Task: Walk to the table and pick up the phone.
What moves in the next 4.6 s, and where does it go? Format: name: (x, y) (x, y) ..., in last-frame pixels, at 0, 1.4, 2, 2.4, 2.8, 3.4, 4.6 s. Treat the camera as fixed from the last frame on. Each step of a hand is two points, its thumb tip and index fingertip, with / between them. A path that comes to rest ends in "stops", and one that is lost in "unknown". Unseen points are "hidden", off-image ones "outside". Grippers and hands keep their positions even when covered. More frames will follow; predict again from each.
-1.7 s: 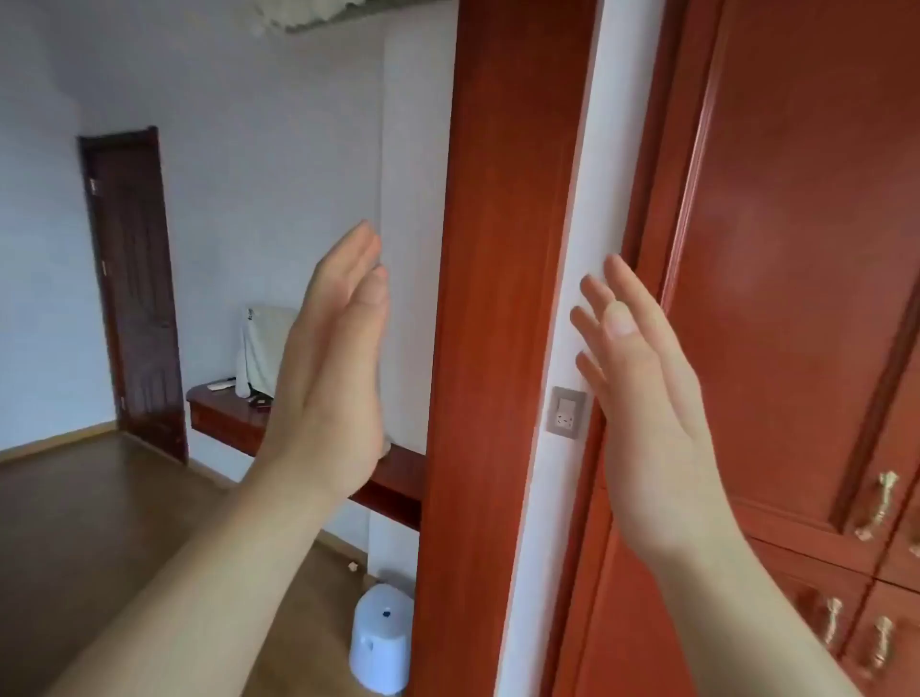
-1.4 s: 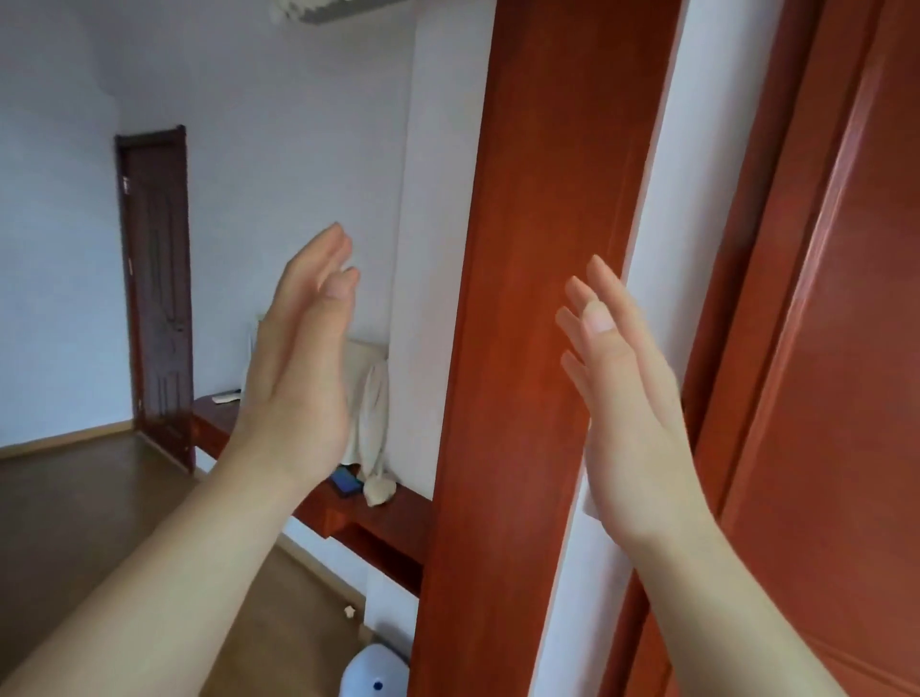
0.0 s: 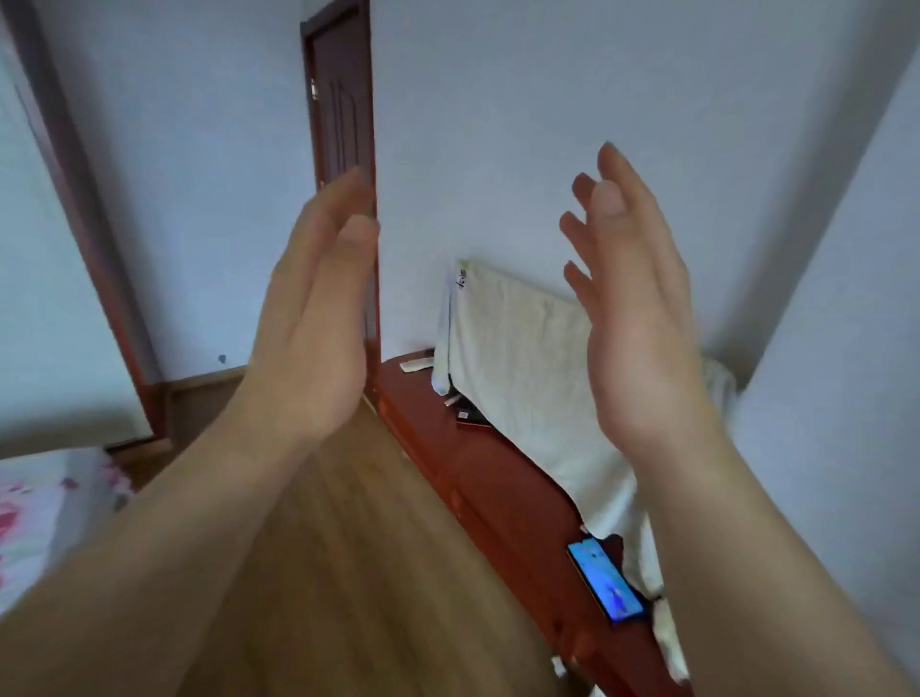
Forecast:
black smartphone: (605, 579) (605, 579) (605, 579) (605, 579) (601, 575) (604, 572) (651, 451)
left hand: (347, 206)/(363, 159) (662, 342)/(695, 343) (651, 501)/(675, 498) (590, 580)/(623, 571) (586, 584)/(620, 573) (586, 568)/(637, 560) (645, 423)/(694, 446)
right hand: (605, 198)/(601, 142) (711, 330)/(748, 323) (663, 468)/(678, 474) (617, 523)/(629, 534) (592, 581)/(627, 573) (588, 573)/(637, 570) (664, 445)/(638, 441)

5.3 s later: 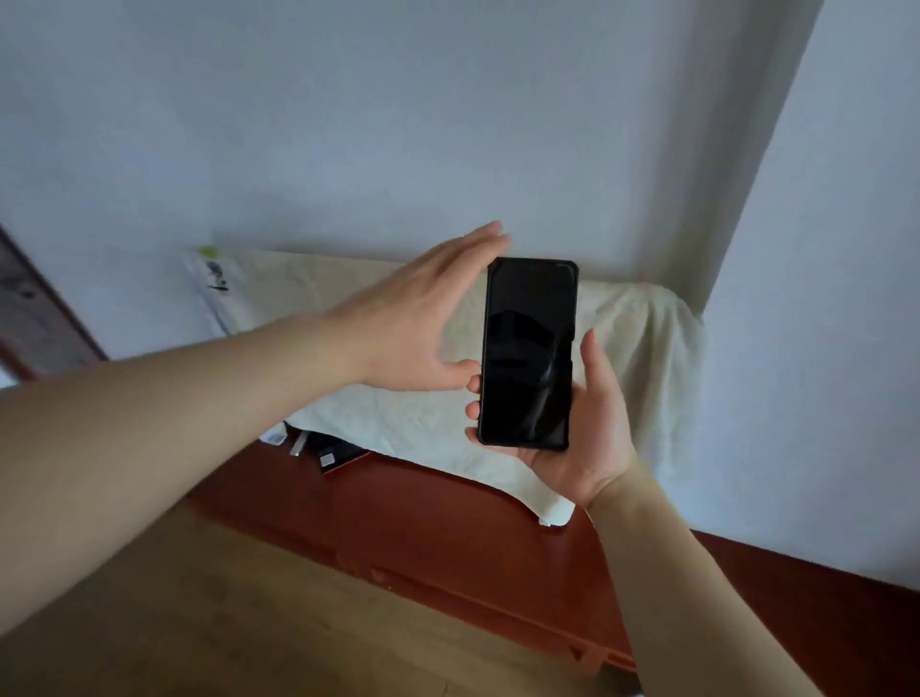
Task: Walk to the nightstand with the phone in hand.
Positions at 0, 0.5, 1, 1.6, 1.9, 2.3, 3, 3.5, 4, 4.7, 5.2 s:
black smartphone: (528, 354) outside outside outside outside outside hidden hidden hidden hidden hidden
left hand: (481, 363)/(504, 234) outside unknown
right hand: (577, 328)/(477, 352) outside outside outside outside outside unknown

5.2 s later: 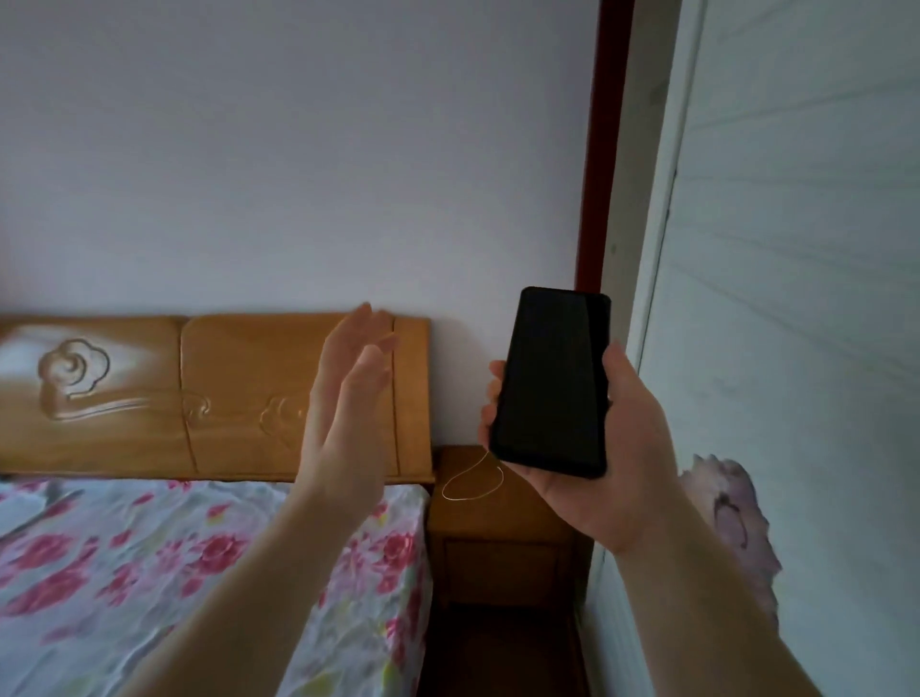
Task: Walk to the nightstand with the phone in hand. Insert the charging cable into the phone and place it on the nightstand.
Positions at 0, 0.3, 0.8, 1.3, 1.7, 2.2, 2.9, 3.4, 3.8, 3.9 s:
black smartphone: (552, 381) (527, 325) (525, 286) (519, 283) (519, 301) (526, 381) (526, 446) (529, 450) (535, 450) (537, 448)
left hand: (372, 342)/(378, 295) (423, 296)/(426, 273) (452, 259)/(456, 249) (468, 262)/(467, 256) (481, 287)/(481, 282) (492, 364)/(496, 363) (500, 456)/(497, 458) (501, 467)/(499, 472) (508, 459)/(506, 463) (509, 455)/(510, 456)
right hand: (587, 335)/(502, 351) (548, 298)/(497, 314) (540, 269)/(503, 282) (532, 268)/(505, 279) (529, 289)/(505, 297) (536, 373)/(513, 377) (537, 439)/(517, 439) (539, 440)/(521, 446) (544, 441)/(526, 445) (547, 441)/(528, 441)

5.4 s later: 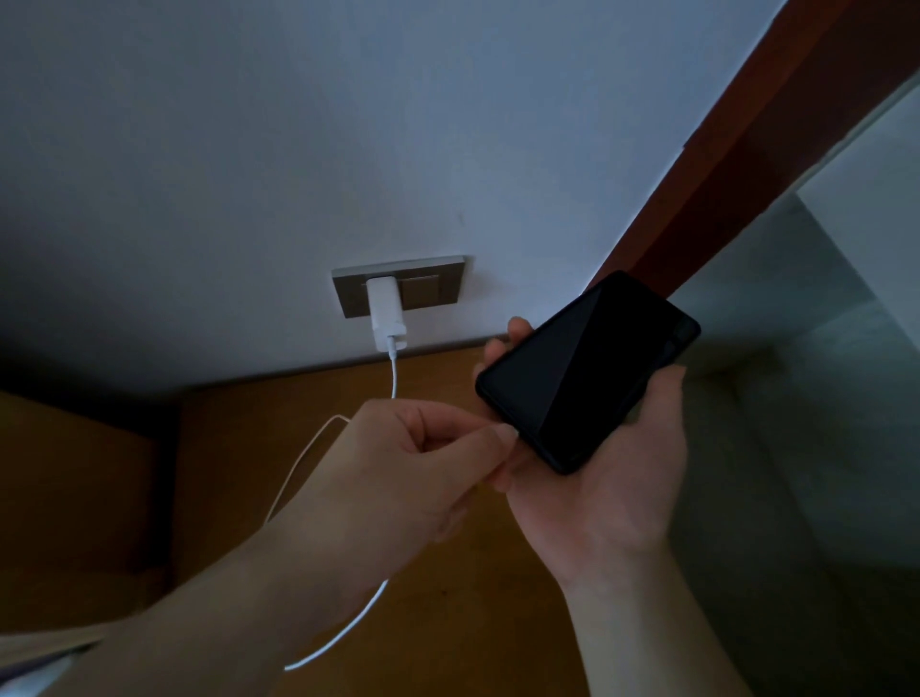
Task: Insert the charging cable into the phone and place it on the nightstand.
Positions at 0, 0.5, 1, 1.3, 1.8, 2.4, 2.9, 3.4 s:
black smartphone: hidden hidden (594, 377) (592, 379) (556, 404) (523, 423) (495, 437) (483, 452)
white charging cable: (270, 517) (266, 532) (260, 559) (289, 530) (294, 570) (279, 594) (243, 614) (227, 628)
left hand: (515, 430)/(515, 480) (525, 459)/(526, 469) (544, 460)/(523, 468) (599, 488)/(503, 364) (598, 535)/(527, 346) (556, 531)/(483, 390) (523, 516)/(451, 399) (509, 517)/(438, 420)

